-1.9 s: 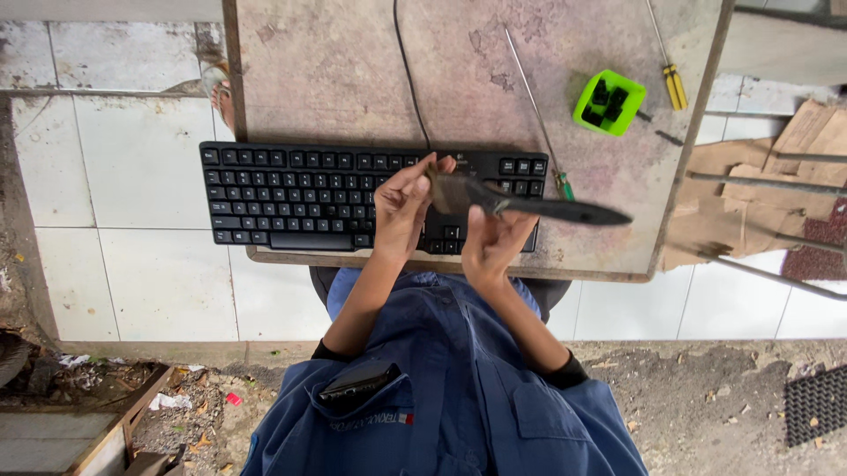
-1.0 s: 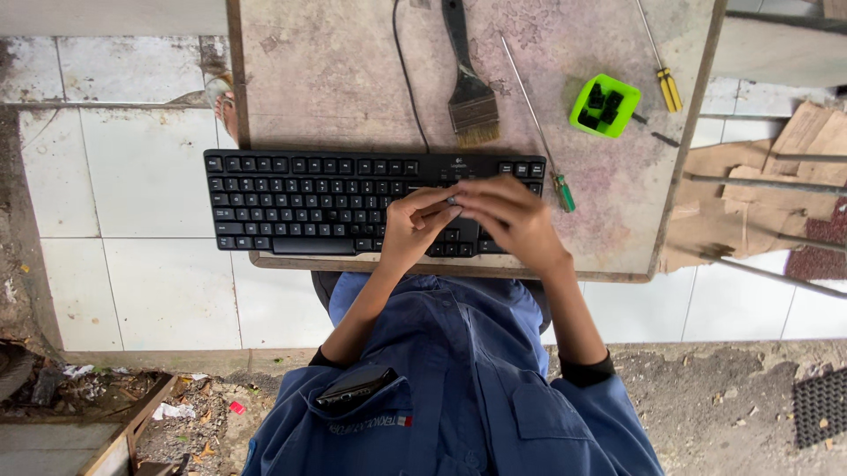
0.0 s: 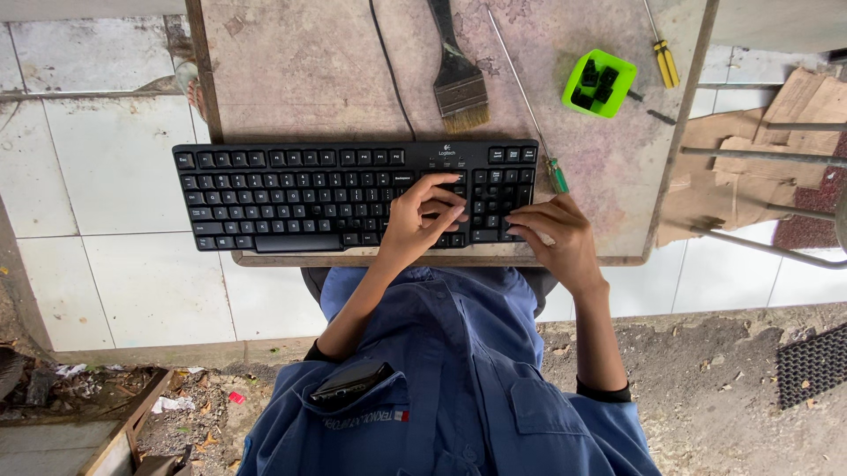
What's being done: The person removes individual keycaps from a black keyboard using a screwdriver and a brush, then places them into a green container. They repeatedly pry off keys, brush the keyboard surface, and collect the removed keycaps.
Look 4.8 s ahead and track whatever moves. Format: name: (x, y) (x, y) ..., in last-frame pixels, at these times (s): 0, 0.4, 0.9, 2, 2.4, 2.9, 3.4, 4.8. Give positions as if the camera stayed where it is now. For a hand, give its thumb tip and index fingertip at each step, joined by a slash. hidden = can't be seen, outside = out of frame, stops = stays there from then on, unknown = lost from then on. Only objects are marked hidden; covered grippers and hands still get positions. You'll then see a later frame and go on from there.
black-handled paintbrush: (450, 56) (450, 56) (450, 56) (450, 56) (450, 56) (450, 56) (450, 56) (491, 128)
black keycap: hidden hidden hidden hidden hidden hidden (445, 156) (409, 109)
left hand: (461, 210)/(460, 179) (461, 212)/(459, 181) (462, 214)/(459, 181) (462, 213)/(457, 183) (459, 207)/(456, 184) (460, 207)/(455, 184) (440, 155)/(456, 147) (406, 115)/(403, 102)
right hand: (510, 223)/(507, 220) (507, 224)/(510, 227) (511, 226)/(515, 228) (506, 218)/(513, 220) (513, 219)/(511, 215) (580, 75)/(597, 70) (449, 160)/(446, 150) (461, 127)/(482, 112)

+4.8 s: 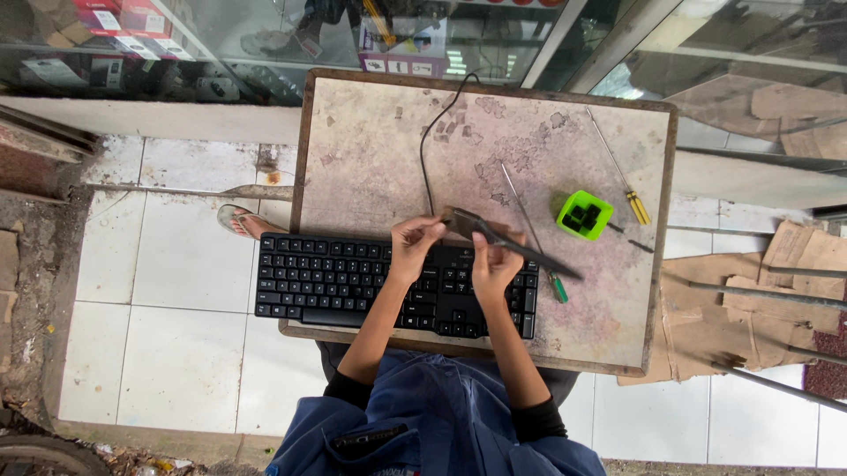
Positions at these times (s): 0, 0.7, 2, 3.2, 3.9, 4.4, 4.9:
black-handled paintbrush: (506, 241) (523, 250) (506, 225) (484, 188) stops
black keycap: (443, 222) (451, 228) (444, 221) (504, 277) (508, 302) stops
left hand: (441, 226)/(440, 217) (453, 230)/(450, 222) (448, 227)/(449, 208) (448, 228)/(447, 212) (447, 227)/(447, 211) (448, 228)/(448, 212) (338, 429)/(417, 403)
right hand: (482, 239)/(500, 229) (499, 242)/(528, 229) (494, 224)/(504, 209) (505, 283)/(505, 274) (505, 307)/(507, 298) stops

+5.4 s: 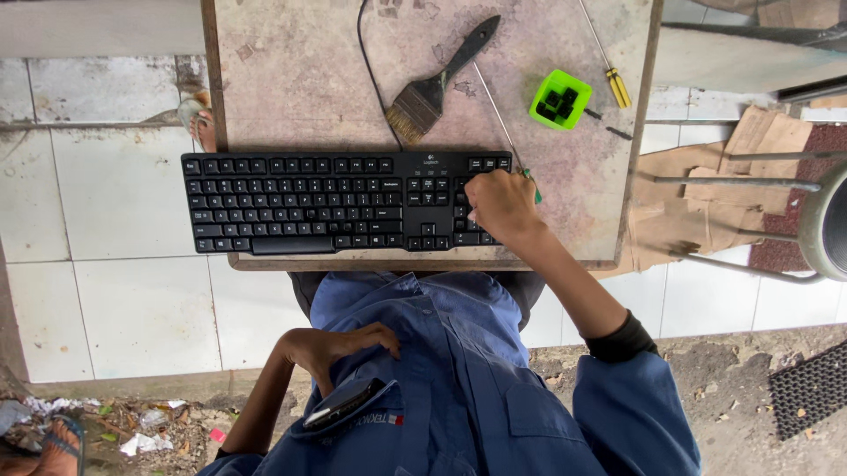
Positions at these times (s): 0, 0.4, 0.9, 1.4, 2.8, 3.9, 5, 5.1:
black-handled paintbrush: (442, 79) (442, 79) (442, 79) (442, 79) (442, 79) (429, 215) (455, 80) (455, 80)
black keycap: hidden hidden hidden hidden (427, 189) (379, 181) (416, 190) (420, 194)
left hand: (329, 405)/(399, 359) (334, 408)/(401, 353) (333, 379)/(402, 334) (337, 363)/(408, 323) (428, 196)/(430, 169) (377, 184)/(390, 173) (418, 199)/(400, 157) (421, 204)/(394, 152)
right hand: (477, 215)/(480, 212) (475, 213)/(477, 211) (473, 221)/(478, 214) (472, 225)/(479, 219) (437, 184)/(423, 184) (398, 190)/(408, 193) (421, 198)/(414, 189) (429, 203)/(423, 202)

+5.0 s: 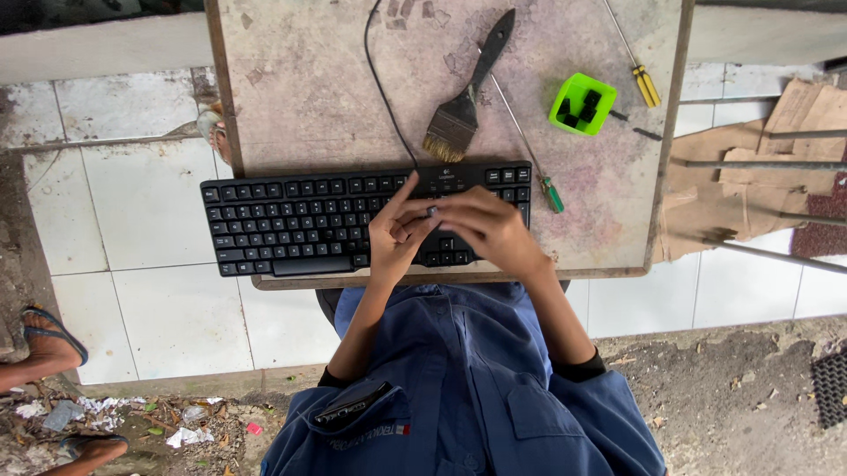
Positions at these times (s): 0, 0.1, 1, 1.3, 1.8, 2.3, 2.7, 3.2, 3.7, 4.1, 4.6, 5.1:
black-handled paintbrush: (470, 90) (470, 90) (470, 90) (470, 90) (470, 90) (470, 90) (470, 90) (470, 90) (470, 90) (470, 90) (470, 90) (488, 159)
black keycap: (433, 212) (437, 215) (492, 214) (493, 213) (493, 214) (495, 212) (491, 211) (493, 212) (493, 212) (493, 212) hidden hidden
black keycap: hidden hidden hidden hidden hidden hidden hidden hidden (570, 107) (516, 165) (437, 183) (401, 180)
left hand: (435, 218)/(415, 176) (438, 223)/(409, 172) (436, 212)/(434, 188) (437, 212)/(435, 189) (448, 219)/(448, 196) (496, 244)/(492, 207) (492, 246)/(487, 210) (469, 230)/(474, 214) (471, 229)/(475, 217) (462, 221)/(454, 192) (428, 195)/(424, 161) (394, 188)/(399, 164)
right hand: (438, 221)/(430, 214) (446, 225)/(441, 225) (493, 212)/(490, 217) (495, 210)/(493, 214) (490, 211)/(500, 219) (494, 221)/(497, 228) (493, 215)/(500, 223) (570, 109)/(570, 108) (571, 110)/(572, 94) (526, 155)/(512, 163) (468, 124)/(489, 117) (454, 172)/(451, 170)

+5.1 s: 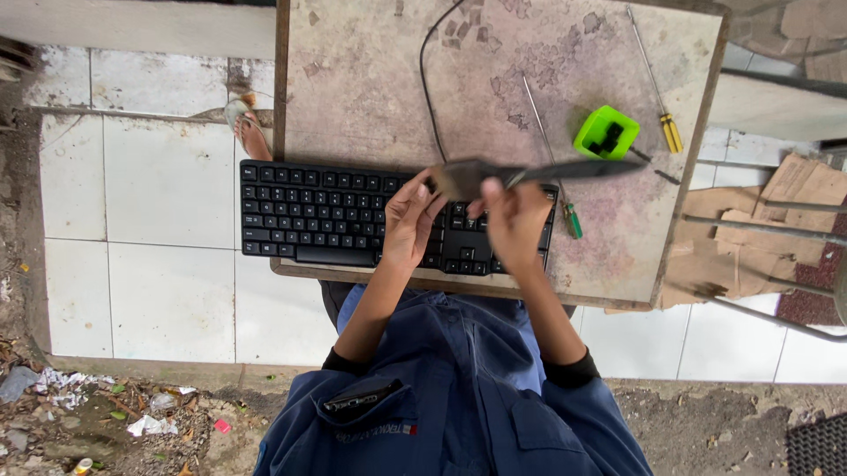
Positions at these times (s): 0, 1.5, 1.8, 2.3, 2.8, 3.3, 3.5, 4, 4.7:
black-handled paintbrush: (523, 175) (514, 116) stops
black keycap: (431, 185) (490, 230) (502, 255) stops
left hand: (425, 191)/(431, 170) (469, 226)/(471, 210) (462, 221)/(466, 210) (470, 231)/(476, 219) (507, 266)/(501, 247) (491, 277)/(497, 255) (494, 274)/(500, 253) (345, 401)/(413, 362) (356, 409)/(424, 366)
right hand: (490, 182)/(486, 180) (489, 233)/(495, 218) (502, 260)/(503, 247) (501, 254)/(499, 252) (495, 273)/(501, 258) (529, 248)/(530, 239) (623, 166)/(623, 168) (611, 131)/(621, 131) (617, 141)/(628, 143)

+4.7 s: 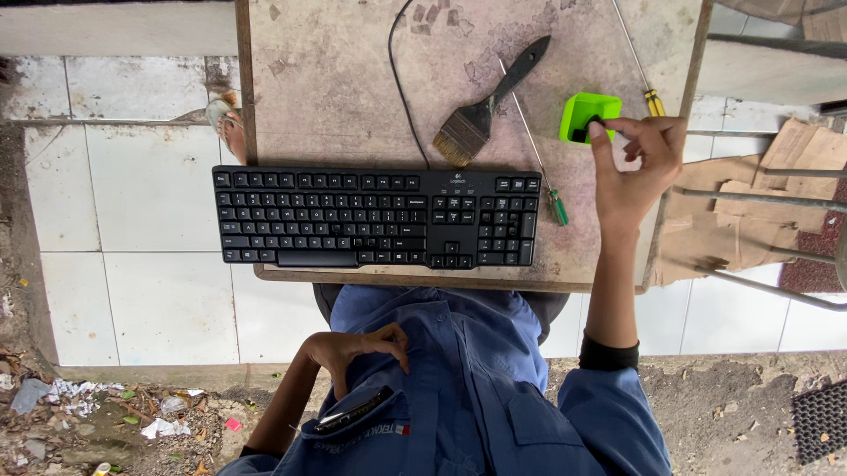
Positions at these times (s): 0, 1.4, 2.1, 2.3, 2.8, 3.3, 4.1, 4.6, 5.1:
black-handled paintbrush: (491, 102) (513, 152) (549, 231) (569, 229) (516, 203) (453, 91) stops
black keycap: (597, 124) (403, 198) (440, 213) (428, 206) (441, 212) (427, 206) (522, 216) (517, 225) (513, 225)
left hand: (342, 410)/(410, 363) (397, 208)/(406, 188) (440, 223)/(433, 212) (429, 210)/(432, 191) (434, 220)/(437, 203) (427, 215)/(427, 195) (440, 216)/(444, 195) (437, 212)/(446, 203) (443, 216)/(447, 204)
right hand: (596, 122)/(607, 123) (472, 160)/(470, 174) (514, 218)/(520, 202) (537, 216)/(528, 213) (482, 187)/(496, 190) (446, 144)/(457, 122) (518, 225)/(526, 196) (519, 230)/(517, 221) (512, 229)/(509, 226)

